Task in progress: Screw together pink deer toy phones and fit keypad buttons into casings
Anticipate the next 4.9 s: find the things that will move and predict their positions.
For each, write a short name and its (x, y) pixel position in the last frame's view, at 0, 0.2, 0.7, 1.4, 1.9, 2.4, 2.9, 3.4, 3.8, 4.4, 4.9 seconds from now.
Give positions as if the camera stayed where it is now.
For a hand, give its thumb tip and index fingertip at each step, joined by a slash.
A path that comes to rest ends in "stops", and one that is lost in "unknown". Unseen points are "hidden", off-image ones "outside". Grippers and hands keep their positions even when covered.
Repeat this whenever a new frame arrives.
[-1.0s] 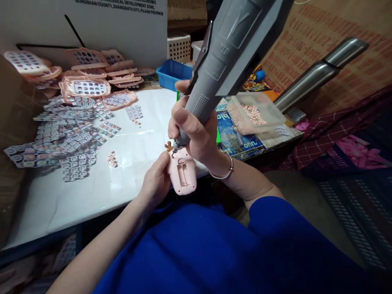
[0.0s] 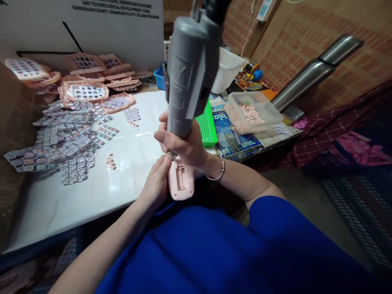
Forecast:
grey electric screwdriver: (189, 78) (220, 51) (238, 82) (247, 73) (232, 67) (239, 76) (244, 82) (255, 70) (223, 74) (208, 105) (239, 42)
pink deer toy phone: (181, 178) (181, 180) (174, 170) (167, 155) (166, 155) (168, 156) (168, 154) (166, 155) (161, 155) (161, 153) (153, 156)
left hand: (176, 154)/(178, 155) (175, 160)/(178, 162) (178, 169)/(179, 164) (176, 157)/(172, 147) (173, 156)/(170, 144) (177, 157)/(172, 147) (176, 155)/(171, 146) (170, 154)/(166, 146) (168, 155)/(165, 142) (169, 152)/(162, 138) (155, 152)/(152, 144)
right hand: (145, 133)/(157, 121) (177, 111)/(182, 92) (213, 100)/(220, 99) (217, 94)/(223, 89) (183, 127)/(187, 103) unknown

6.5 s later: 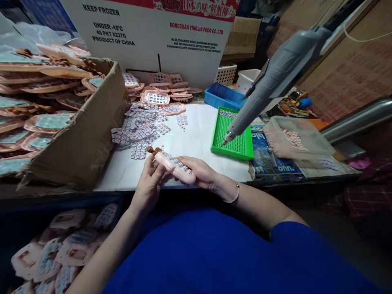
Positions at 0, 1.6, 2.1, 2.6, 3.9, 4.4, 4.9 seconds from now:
pink deer toy phone: (173, 167) (143, 179) hidden hidden hidden hidden hidden
stack of pink phone casings: hidden hidden hidden hidden (166, 108) (158, 123) (164, 129)
left hand: (164, 163)/(161, 153) (121, 171)/(141, 166) unknown
right hand: (174, 159)/(170, 164) (172, 170)/(169, 155) (162, 155)/(162, 157) (167, 112)/(163, 114) (175, 108)/(171, 114) (181, 97)/(178, 96) (183, 97)/(183, 102)

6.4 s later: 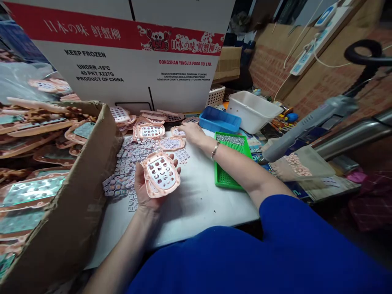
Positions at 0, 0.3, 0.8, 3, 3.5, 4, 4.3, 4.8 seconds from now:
stack of pink phone casings: (160, 174) (161, 172) (169, 188) hidden (135, 208) (136, 216) (146, 229) (152, 229)
pink phone front casing: hidden hidden hidden hidden (141, 193) (142, 202) (153, 212) (158, 216)
white keypad button sheet: hidden hidden hidden (182, 127) (177, 142) (189, 193) (186, 192) (197, 186)
left hand: (135, 162)/(157, 150) (137, 160)/(158, 150) (144, 168)/(169, 158) unknown
right hand: (185, 133)/(178, 134) (187, 128)/(184, 133) (180, 163)/(171, 169) (184, 126)/(177, 123) (175, 143)/(171, 137) (191, 205)/(192, 198) (187, 202)/(190, 196) (201, 178)/(202, 185)

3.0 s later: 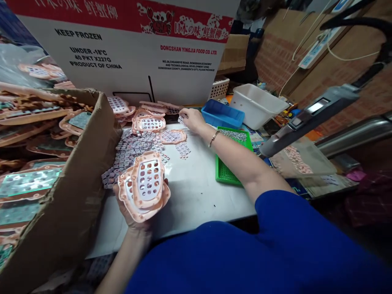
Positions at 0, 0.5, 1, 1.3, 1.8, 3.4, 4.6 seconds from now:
stack of pink phone casings: hidden (134, 201) (135, 209) (146, 222) (152, 222) (165, 232) (150, 235)
pink phone front casing: hidden (140, 186) (142, 196) (153, 206) (158, 210) (172, 213) (160, 215)
white keypad button sheet: (183, 119) (177, 135) (189, 187) (186, 186) (198, 181) (171, 222) (160, 212)
right hand: (185, 119)/(178, 114) (175, 136)/(172, 130) (191, 199)/(192, 192) (187, 195)/(190, 190) (202, 172)/(203, 179) (175, 238)/(174, 225) unknown

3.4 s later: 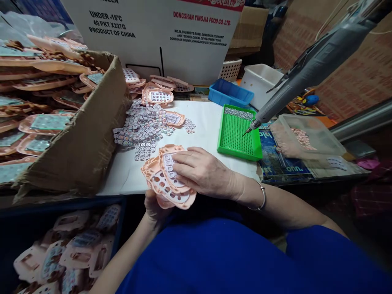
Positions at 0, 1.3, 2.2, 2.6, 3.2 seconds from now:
stack of pink phone casings: (167, 181) (153, 179) (149, 177) (154, 179) (153, 180)
pink phone front casing: (174, 167) (163, 165) (158, 163) (164, 163) (167, 164)
white keypad button sheet: (172, 167) (163, 163) (157, 160) (162, 160) (166, 161)
left hand: (148, 179)/(163, 158) (125, 177)/(137, 153) (123, 175)/(140, 150) (129, 177)/(142, 148) (131, 177)/(143, 149)

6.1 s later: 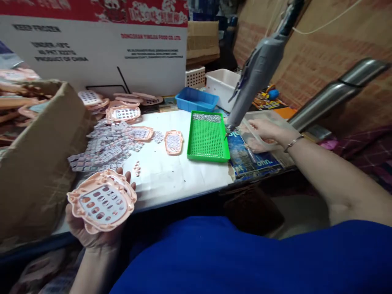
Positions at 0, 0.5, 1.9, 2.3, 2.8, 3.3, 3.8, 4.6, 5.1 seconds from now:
stack of pink phone casings: (104, 201) (83, 214) (94, 220) (80, 219) (83, 219) (91, 213) (100, 208) (111, 209) (113, 212)
white keypad button sheet: hidden hidden hidden hidden (107, 150) (118, 162) (143, 187) (110, 207) (109, 212)
handful of small pink buttons: (260, 125) (251, 117) (85, 184) stops
left hand: (72, 199)/(89, 171) (35, 217)/(63, 183) (45, 222)/(82, 181) (27, 229)/(68, 185) (33, 224)/(72, 184) (43, 217)/(81, 180) (60, 215)/(87, 178) (79, 213)/(108, 175) (82, 215)/(117, 174)

